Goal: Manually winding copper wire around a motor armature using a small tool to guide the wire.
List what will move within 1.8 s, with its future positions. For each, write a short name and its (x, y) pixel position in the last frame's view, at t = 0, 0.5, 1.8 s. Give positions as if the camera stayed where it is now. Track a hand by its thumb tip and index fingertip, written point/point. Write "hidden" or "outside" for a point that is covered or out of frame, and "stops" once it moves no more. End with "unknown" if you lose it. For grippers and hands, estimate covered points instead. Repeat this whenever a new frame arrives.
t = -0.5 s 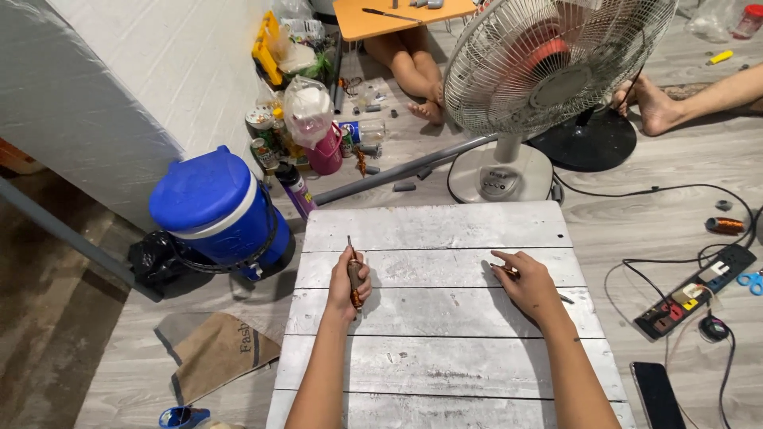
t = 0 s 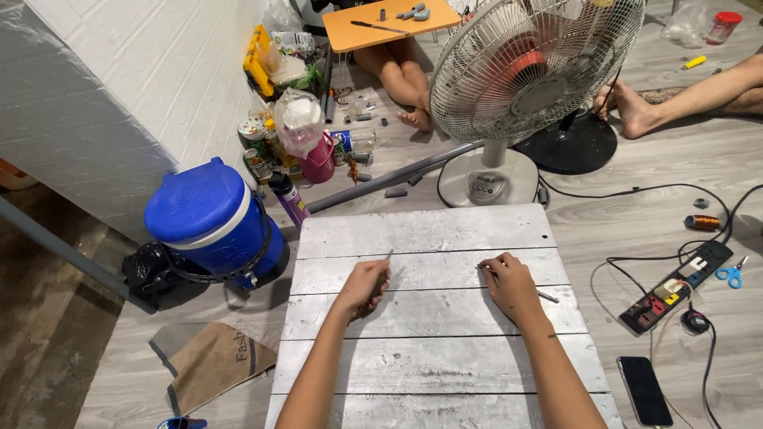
copper-wound motor armature: (374, 286) (406, 302) (409, 309)
left hand: (388, 260)/(387, 278) (423, 303)/(416, 304) (422, 313)/(409, 308)
right hand: (485, 272)/(481, 267) (484, 271)/(481, 246) (433, 308)/(425, 306)

